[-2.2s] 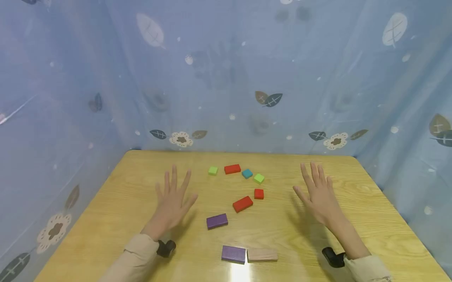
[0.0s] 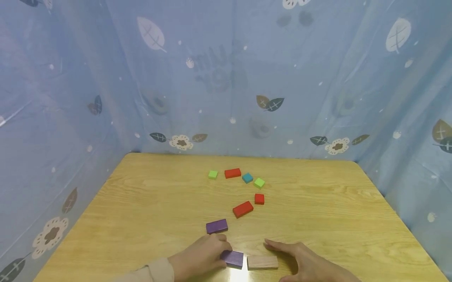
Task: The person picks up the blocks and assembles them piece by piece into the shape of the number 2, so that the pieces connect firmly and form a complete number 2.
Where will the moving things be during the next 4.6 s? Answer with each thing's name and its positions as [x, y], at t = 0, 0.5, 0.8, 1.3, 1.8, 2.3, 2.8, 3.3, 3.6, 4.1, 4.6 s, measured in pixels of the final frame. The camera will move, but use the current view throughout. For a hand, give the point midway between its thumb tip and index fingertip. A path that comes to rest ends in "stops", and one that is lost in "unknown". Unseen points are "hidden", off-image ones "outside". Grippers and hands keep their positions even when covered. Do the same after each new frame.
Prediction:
natural wood rectangular block: [263, 262] [263, 262] [263, 262] [263, 262] [262, 267] [268, 253] [261, 247] [259, 246] [257, 249] [255, 250] [249, 250]

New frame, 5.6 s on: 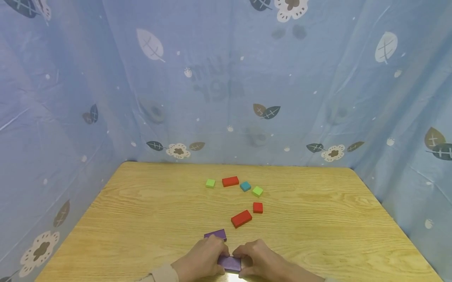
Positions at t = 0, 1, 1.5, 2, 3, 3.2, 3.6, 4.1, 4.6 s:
purple rectangular block: [215, 234] [215, 234] [215, 234] [215, 234] [217, 240] [218, 239] [220, 236] [225, 237] [229, 237]
left hand: [227, 270] [219, 234] [208, 214] [211, 220] [219, 241] [219, 240] [220, 237] [224, 239] [229, 239]

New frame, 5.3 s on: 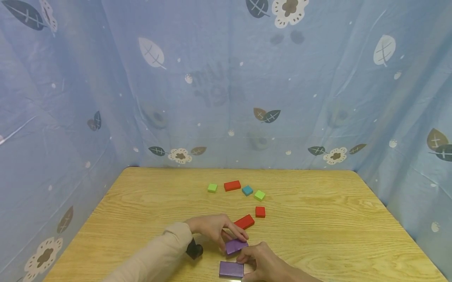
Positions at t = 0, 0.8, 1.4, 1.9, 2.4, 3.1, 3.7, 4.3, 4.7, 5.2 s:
natural wood rectangular block: [250, 268] [251, 268] [250, 268] [250, 268] [250, 268] [250, 268] [250, 269] [259, 272] stops
left hand: [236, 249] [239, 255] [242, 255] [241, 253] [235, 261] [239, 268] stops
right hand: [239, 273] [239, 274] [239, 274] [239, 274] [240, 275] [239, 274] [238, 273] [250, 260] [263, 228] [260, 202]

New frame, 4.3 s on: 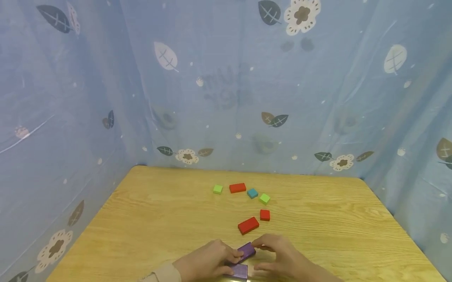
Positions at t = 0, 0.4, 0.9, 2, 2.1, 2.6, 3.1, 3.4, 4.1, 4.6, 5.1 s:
red rectangular block: [248, 226] [248, 226] [248, 226] [248, 226] [248, 226] [248, 226] [248, 226] [249, 226] [250, 216] [261, 252] [266, 239]
right hand: [254, 261] [268, 230] [265, 205] [262, 218] [264, 218] [259, 222] [253, 227] [250, 229] [251, 219] [261, 255] [266, 241]

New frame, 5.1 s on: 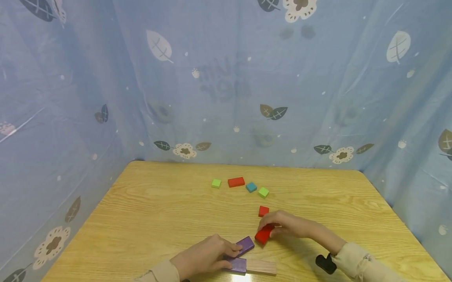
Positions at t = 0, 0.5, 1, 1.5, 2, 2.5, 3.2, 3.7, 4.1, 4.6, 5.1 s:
red rectangular block: [265, 233] [258, 229] [252, 228] stops
small red square block: [263, 211] [263, 211] [263, 211] [263, 211] [263, 211] [263, 211] [264, 212] [268, 203] [263, 210] [257, 212] [255, 210]
right hand: [264, 236] [257, 231] [251, 231] [248, 230] [250, 225] [265, 200] [263, 213] [269, 206] [264, 213] [256, 214] [254, 212]

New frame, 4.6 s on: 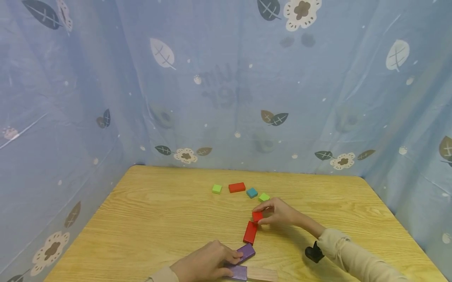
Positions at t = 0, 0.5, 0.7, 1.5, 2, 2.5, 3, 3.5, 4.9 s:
right hand: [257, 219] [255, 217] [254, 218] [255, 219] [255, 219] [254, 219] [255, 217] [266, 192] [266, 200]

